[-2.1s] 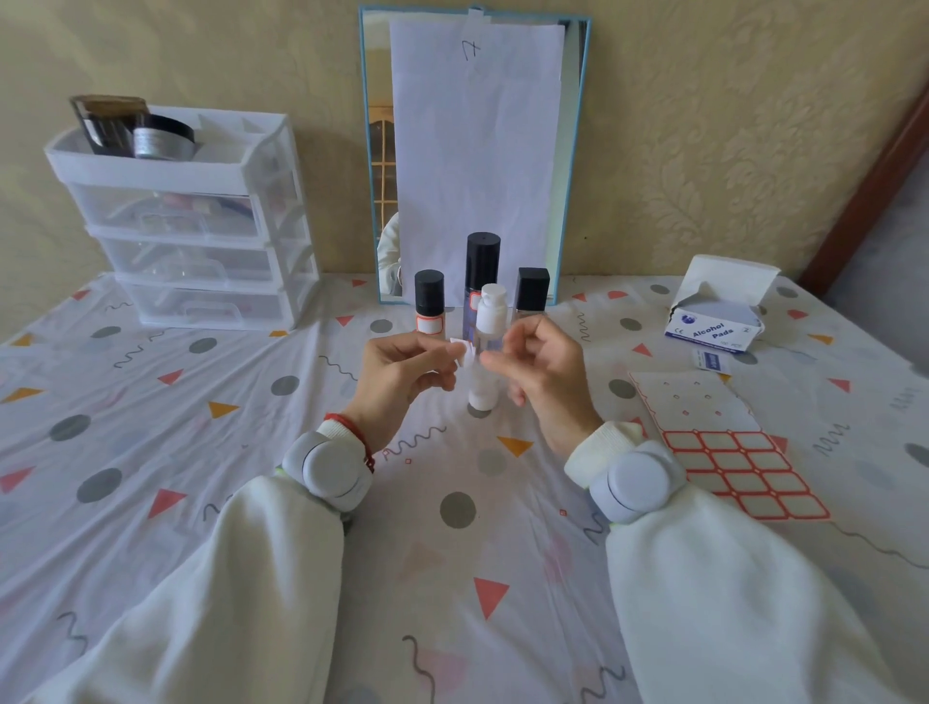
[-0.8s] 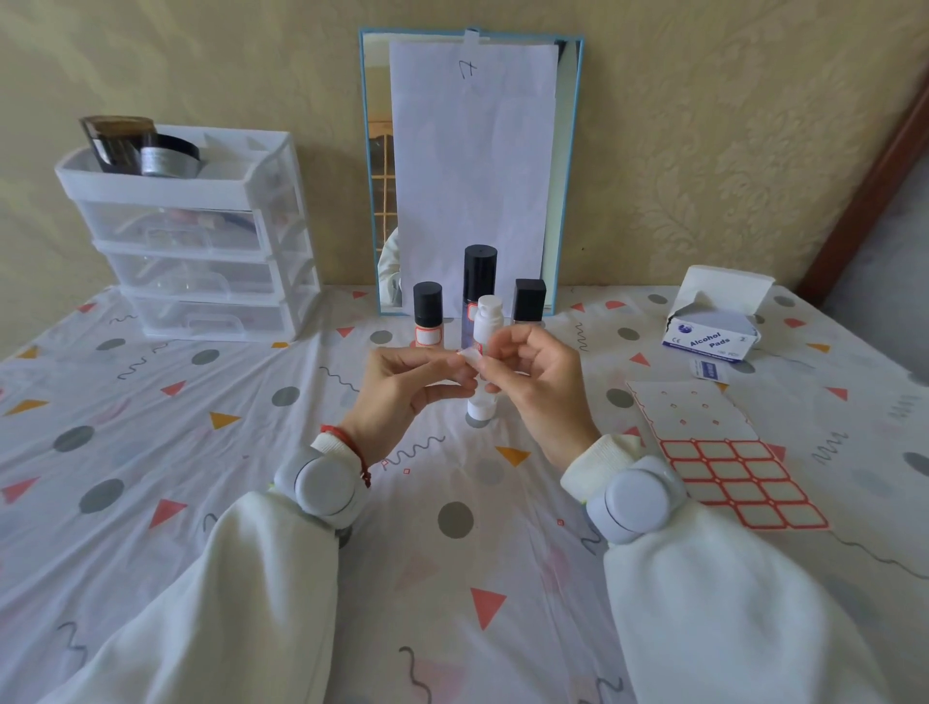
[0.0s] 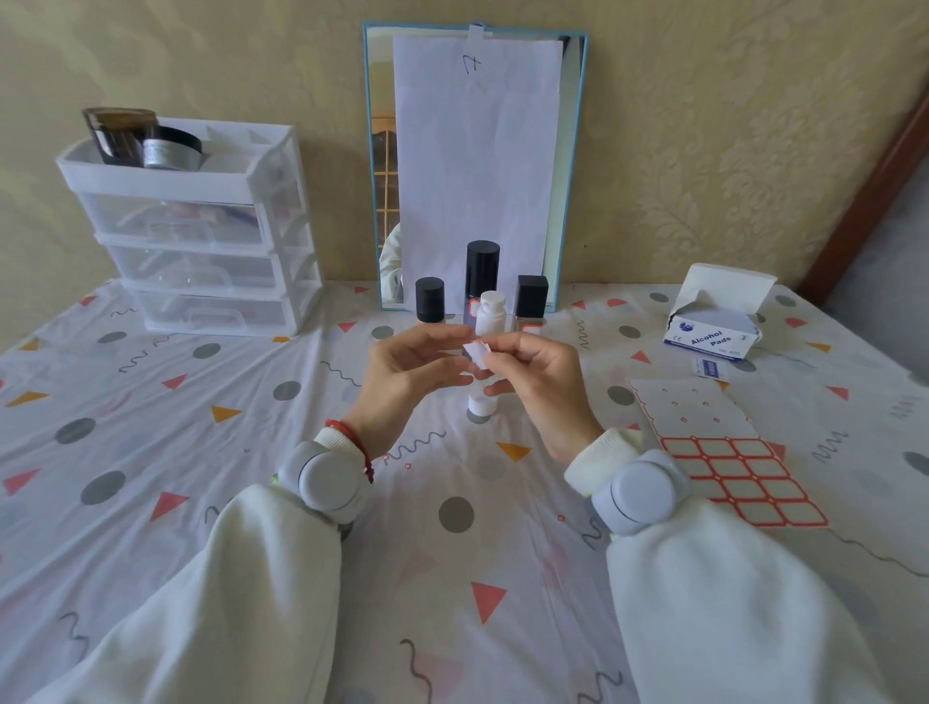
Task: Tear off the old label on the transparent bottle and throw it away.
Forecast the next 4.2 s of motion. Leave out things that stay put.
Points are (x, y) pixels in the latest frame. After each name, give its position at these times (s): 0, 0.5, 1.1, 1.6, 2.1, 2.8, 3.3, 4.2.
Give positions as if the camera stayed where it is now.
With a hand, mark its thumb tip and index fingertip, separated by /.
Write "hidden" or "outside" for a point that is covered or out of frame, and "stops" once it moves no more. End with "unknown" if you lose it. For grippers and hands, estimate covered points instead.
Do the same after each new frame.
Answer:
left hand: (466, 361)/(475, 336) (465, 361)/(451, 362) (461, 352)/(470, 350) (464, 368)/(462, 353) (469, 361)/(467, 361) (468, 361)/(467, 363) (458, 359)/(455, 351) (460, 361)/(465, 359)
right hand: (481, 352)/(473, 340) (478, 357)/(478, 354) (477, 365)/(474, 352) (479, 361)/(482, 343) (478, 351)/(476, 357) (476, 353)/(498, 333) (478, 359)/(469, 351) (466, 364)/(480, 352)

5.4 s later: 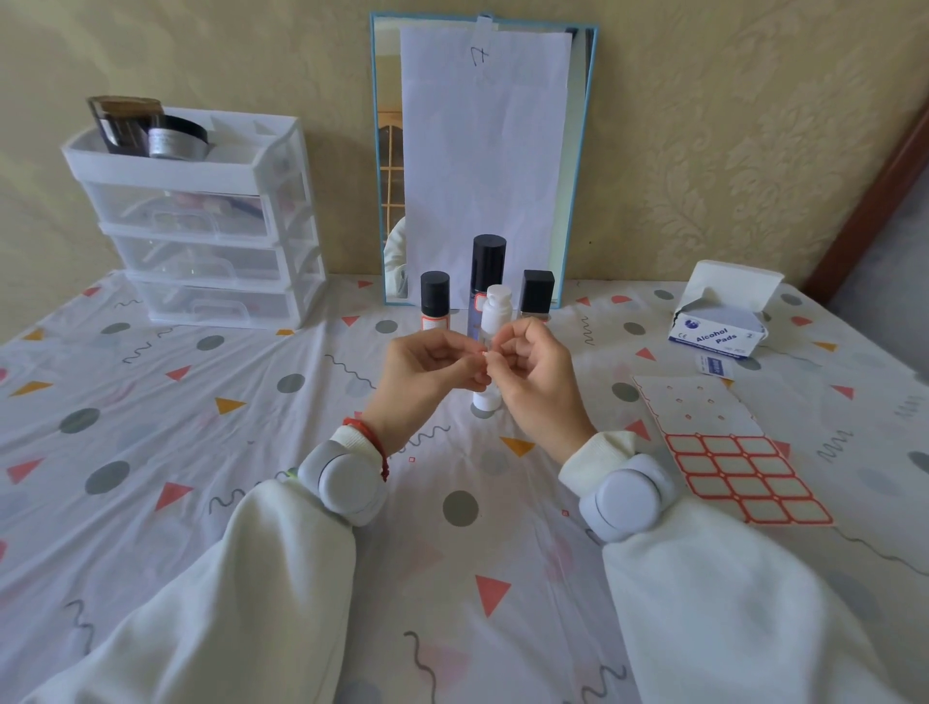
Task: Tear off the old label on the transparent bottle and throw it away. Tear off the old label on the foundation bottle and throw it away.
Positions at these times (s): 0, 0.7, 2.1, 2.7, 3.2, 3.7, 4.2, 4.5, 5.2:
small red-edged white label: (485, 351) (511, 313) (928, 559) outside hidden hidden hidden hidden hidden
left hand: (481, 359)/(485, 355) (501, 306)/(482, 288) (891, 543)/(918, 561) outside outside outside outside outside (691, 368)/(708, 369)
right hand: (489, 354)/(494, 345) (518, 300)/(510, 301) outside outside outside outside outside outside (818, 379)/(802, 413)

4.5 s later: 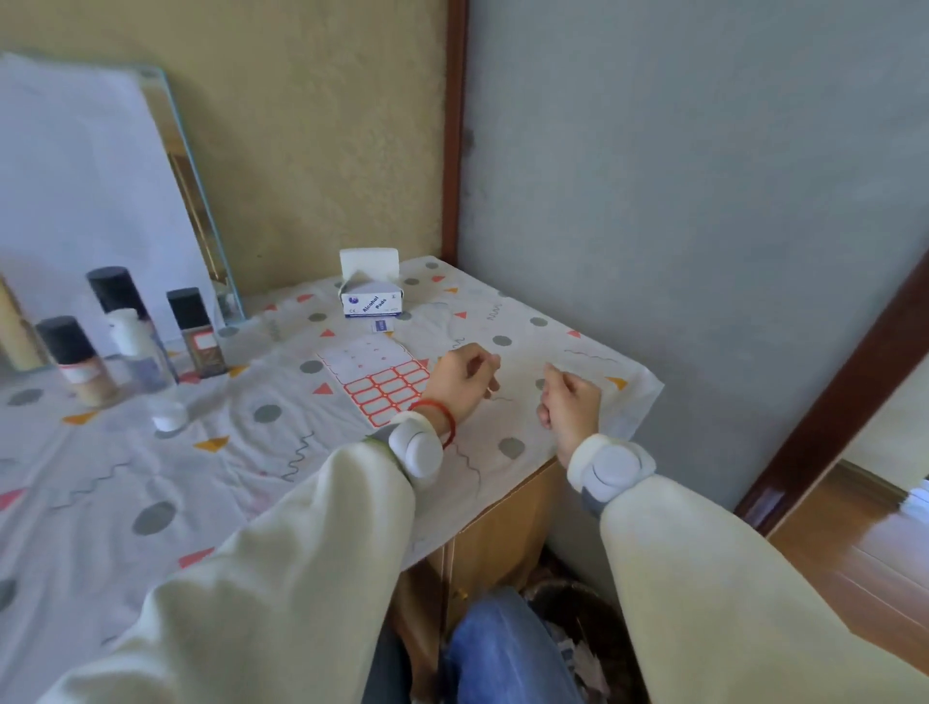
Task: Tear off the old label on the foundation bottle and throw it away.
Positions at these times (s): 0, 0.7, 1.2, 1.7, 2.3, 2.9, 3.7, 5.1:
blue and white alcohol pad sachet: (382, 325) (382, 325) (383, 323) (379, 321) (377, 318) (350, 321) (351, 339) (365, 327)
left hand: (493, 359)/(495, 373) (343, 329)/(354, 326) (360, 325)/(372, 319) (365, 320)/(371, 313) (358, 309)/(352, 302) (333, 307)/(340, 302) (347, 319)/(348, 321) (353, 315)/(354, 326)
right hand: (549, 369)/(552, 398) (414, 309)/(409, 334) (407, 309)/(393, 316) (395, 314)/(388, 314) (384, 321)/(392, 306) (357, 320)/(357, 315) (349, 326)/(360, 331) (350, 326)/(376, 336)

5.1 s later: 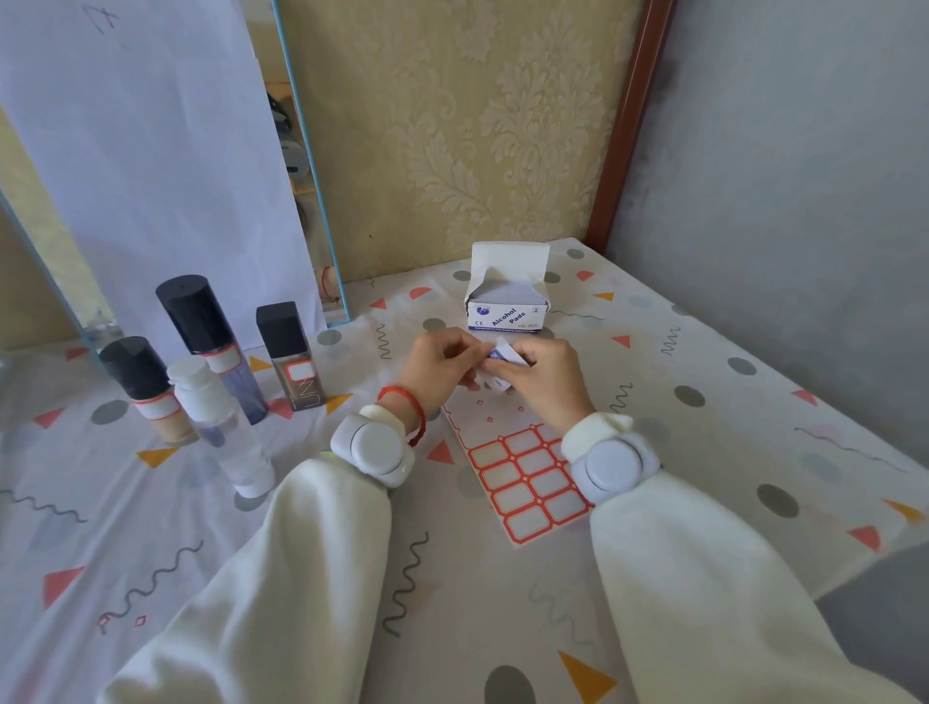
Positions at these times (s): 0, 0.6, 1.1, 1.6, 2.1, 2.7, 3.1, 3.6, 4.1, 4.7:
blue and white alcohol pad sachet: (499, 363) (501, 352) (501, 355) (496, 356) (500, 354) (470, 341) (460, 353) stops
white alcohol wipe: hidden hidden hidden hidden (472, 338) (429, 340) (438, 343) (461, 324) (446, 324) (358, 362)
left hand: (485, 345)/(484, 357) (475, 344)/(476, 341) (479, 344)/(486, 341) (475, 340)/(480, 348) (456, 331)/(464, 342) (408, 327)/(413, 333) (422, 330)/(425, 338) (463, 322)/(457, 314) (448, 322)/(436, 310) (350, 367)/(336, 360)
right hand: (481, 362)/(516, 381) (496, 346)/(500, 341) (496, 348)/(502, 339) (507, 338)/(502, 345) (509, 337)/(505, 343) (467, 347)/(479, 350) (460, 349)/(485, 333) (474, 320)/(472, 327) (461, 316)/(453, 329) (398, 341)/(379, 362)

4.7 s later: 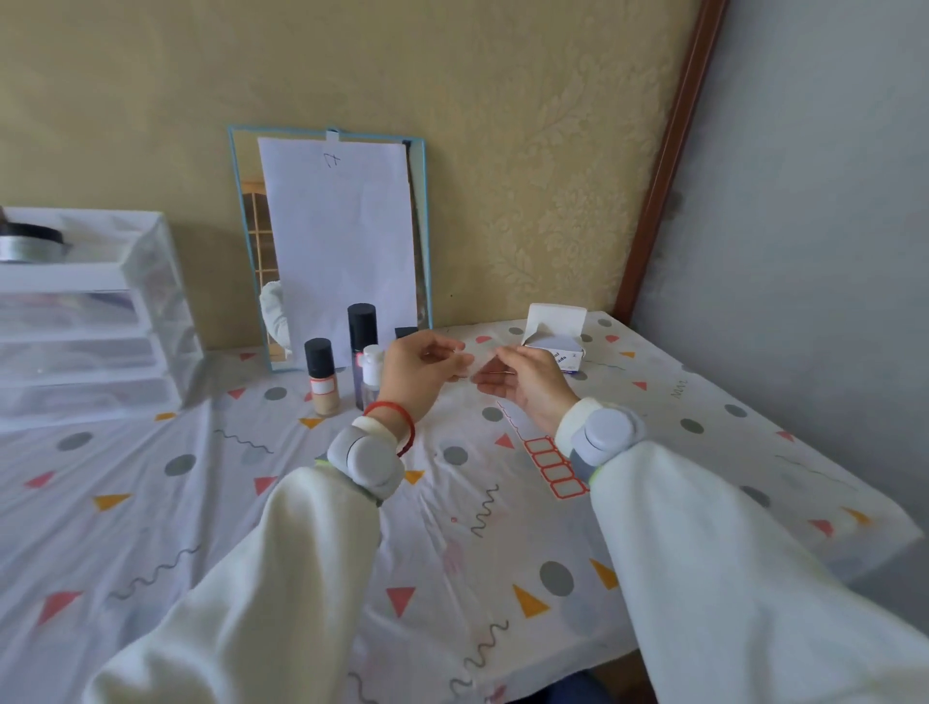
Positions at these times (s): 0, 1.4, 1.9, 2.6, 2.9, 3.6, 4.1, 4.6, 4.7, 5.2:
transparent bottle with white pump: (374, 377) (375, 396) (380, 414) (380, 415) (396, 400) (394, 398) (389, 392) (391, 398) (386, 396) (382, 396)
white alcohol wipe: (473, 356) (384, 393) (379, 405) (394, 401) (400, 399) (388, 407) (389, 405) (392, 395) (399, 404) (388, 410)
left hand: (468, 359)/(462, 353) (370, 397)/(362, 405) (378, 403)/(380, 383) (367, 399)/(372, 386) (401, 445)/(380, 444) (392, 438)/(382, 443) (393, 433)/(390, 434) (390, 439)/(382, 443) (389, 437)/(379, 443) (387, 438)/(373, 452)
right hand: (495, 348)/(484, 358) (380, 393)/(381, 374) (387, 404)/(378, 399) (374, 401)/(375, 398) (385, 389)/(388, 387) (385, 396)/(386, 386) (382, 395)/(383, 385) (387, 386)/(384, 390) (381, 395)/(379, 385) (375, 400)/(375, 390)

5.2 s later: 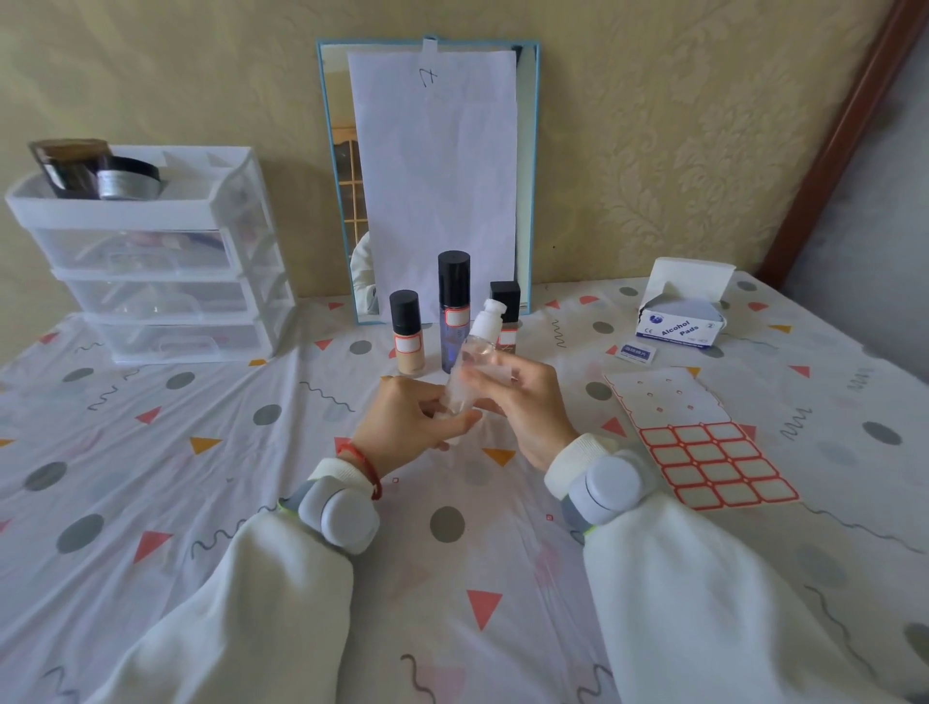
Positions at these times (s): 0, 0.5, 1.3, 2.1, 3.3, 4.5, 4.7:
transparent bottle with white pump: (472, 363) (479, 363) (485, 367) (432, 318) (357, 313) (317, 330) (320, 330)
white alcohol wipe: (478, 379) (490, 365) (489, 361) (476, 370) hidden hidden hidden
left hand: (474, 411)/(458, 425) (480, 413)/(476, 416) (475, 412)/(457, 417) (443, 375)/(442, 375) (378, 354)/(356, 379) (312, 367)/(313, 350) (317, 374)/(308, 344)
right hand: (463, 367)/(463, 354) (478, 351)/(471, 353) (474, 351)/(471, 357) (468, 387)/(468, 381) (371, 339)/(388, 332) (307, 353)/(324, 328) (314, 356)/(338, 330)

